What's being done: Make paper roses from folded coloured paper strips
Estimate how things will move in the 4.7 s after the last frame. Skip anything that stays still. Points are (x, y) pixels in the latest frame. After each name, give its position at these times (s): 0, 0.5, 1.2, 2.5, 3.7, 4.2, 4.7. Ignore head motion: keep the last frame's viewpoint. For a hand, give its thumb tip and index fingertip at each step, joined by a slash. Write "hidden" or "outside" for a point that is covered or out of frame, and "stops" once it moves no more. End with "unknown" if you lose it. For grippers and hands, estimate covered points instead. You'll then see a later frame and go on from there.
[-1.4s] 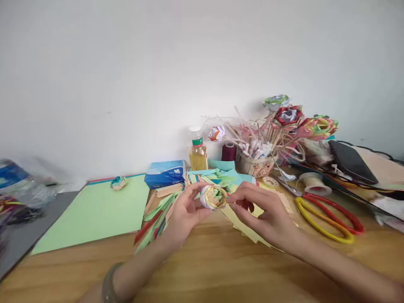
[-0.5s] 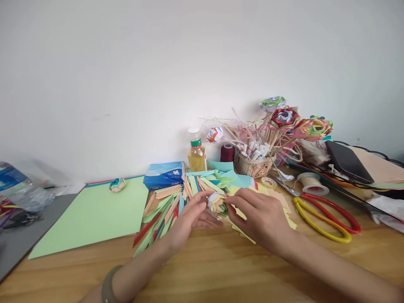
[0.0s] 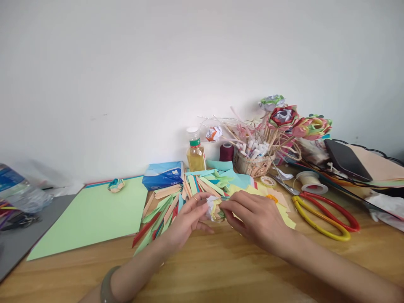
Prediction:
left hand: (210, 201)/(214, 196) (209, 202)/(216, 191) (212, 218)/(212, 197) (213, 221)/(215, 203) (217, 225)/(215, 204) (219, 229)/(219, 208) (218, 230)/(220, 210)
right hand: (227, 207)/(223, 209) (229, 205)/(225, 209) (224, 207)/(220, 215) (228, 212)/(224, 220) (221, 214)/(219, 218) (220, 217)/(223, 222) (218, 221)/(219, 224)

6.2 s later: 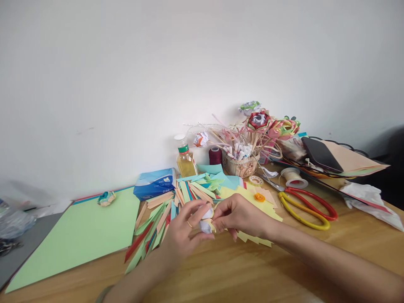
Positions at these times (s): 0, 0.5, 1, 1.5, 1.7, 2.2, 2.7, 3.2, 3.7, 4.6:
white, yellow and green paper rose: (208, 220) (206, 215) (205, 213) (206, 215) (207, 213) (207, 213) (207, 214) (201, 206) (199, 204) (204, 210)
left hand: (213, 235)/(213, 206) (204, 223)/(209, 200) (205, 221)/(209, 200) (208, 224)/(211, 203) (204, 218)/(210, 199) (204, 218)/(209, 199) (206, 221)/(209, 200) (201, 215)/(201, 195) (198, 211)/(196, 190) (190, 201)/(200, 191)
right hand: (211, 227)/(215, 231) (209, 220)/(212, 226) (210, 216)/(212, 222) (208, 218)/(214, 221) (209, 218)/(215, 221) (210, 215)/(211, 221) (210, 217)/(212, 223) (216, 212)/(211, 214) (222, 210)/(209, 208) (217, 215)/(216, 220)

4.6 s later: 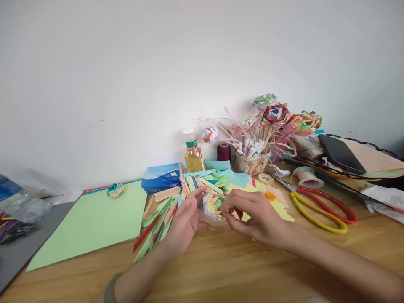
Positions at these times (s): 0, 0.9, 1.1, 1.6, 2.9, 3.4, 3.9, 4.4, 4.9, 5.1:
left hand: (198, 196)/(208, 187) (210, 211)/(208, 192) (210, 215)/(211, 190) (211, 207)/(217, 197) (206, 216)/(210, 199) (207, 217)/(209, 200) (207, 217)/(210, 201) (207, 219)/(209, 203) (208, 219)/(209, 201) (209, 221)/(211, 203)
right hand: (227, 212)/(225, 217) (226, 205)/(223, 204) (228, 202)/(225, 204) (224, 214)/(222, 219) (219, 206)/(221, 214) (220, 210)/(220, 212) (222, 209)/(220, 213) (220, 212)/(220, 218) (219, 212)/(218, 219) (221, 215)/(224, 221)

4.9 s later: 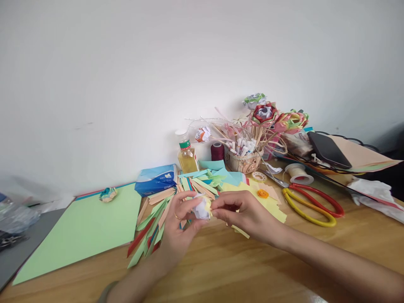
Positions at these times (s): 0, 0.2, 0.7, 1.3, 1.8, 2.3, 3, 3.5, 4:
left hand: (202, 220)/(203, 202) (204, 221)/(204, 203) (202, 217)/(202, 200) (204, 220)/(205, 204) (204, 217)/(205, 201) (207, 221)/(203, 204) (202, 214)/(198, 204) (202, 213)/(204, 193) (204, 218)/(205, 197)

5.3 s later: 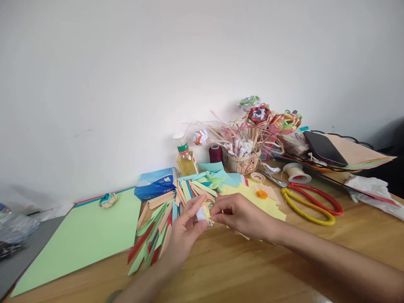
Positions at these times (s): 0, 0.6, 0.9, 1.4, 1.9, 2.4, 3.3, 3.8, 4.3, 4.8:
white, yellow and green paper rose: (205, 213) (206, 215) (207, 215) (205, 212) (203, 206) (203, 207) (200, 206) (202, 206) (203, 209) (204, 211)
left hand: (207, 220)/(206, 198) (208, 221)/(207, 198) (210, 221)/(209, 198) (205, 219)/(201, 193) (204, 217)/(197, 191) (204, 218)/(199, 194) (204, 219)/(199, 191) (196, 209)/(201, 197) (198, 208)/(199, 197) (198, 205)/(202, 202)
right hand: (213, 216)/(212, 225) (214, 217)/(213, 224) (217, 217)/(216, 224) (214, 216)/(214, 222) (222, 201)/(218, 207) (216, 214)/(214, 216) (216, 216)/(213, 220) (216, 206)/(213, 209) (215, 211)/(217, 216) (215, 210)/(218, 217)

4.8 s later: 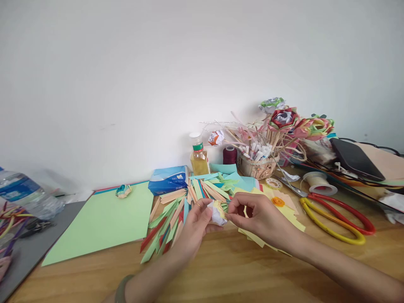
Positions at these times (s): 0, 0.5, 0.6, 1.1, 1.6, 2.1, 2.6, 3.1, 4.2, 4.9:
left hand: (211, 206)/(215, 203) (218, 210)/(213, 199) (217, 210)/(213, 199) (218, 210)/(214, 199) (217, 208)/(215, 200) (215, 208)/(213, 200) (218, 210)/(213, 200) (219, 213)/(215, 201) (221, 219)/(218, 195) (221, 219)/(215, 195)
right hand: (229, 213)/(232, 221) (233, 210)/(233, 218) (231, 208)/(230, 214) (229, 212)/(226, 216) (230, 212)/(226, 214) (227, 206)/(224, 215) (224, 214)/(228, 215) (226, 212)/(231, 218) (230, 214)/(232, 221) (231, 214)/(233, 221)

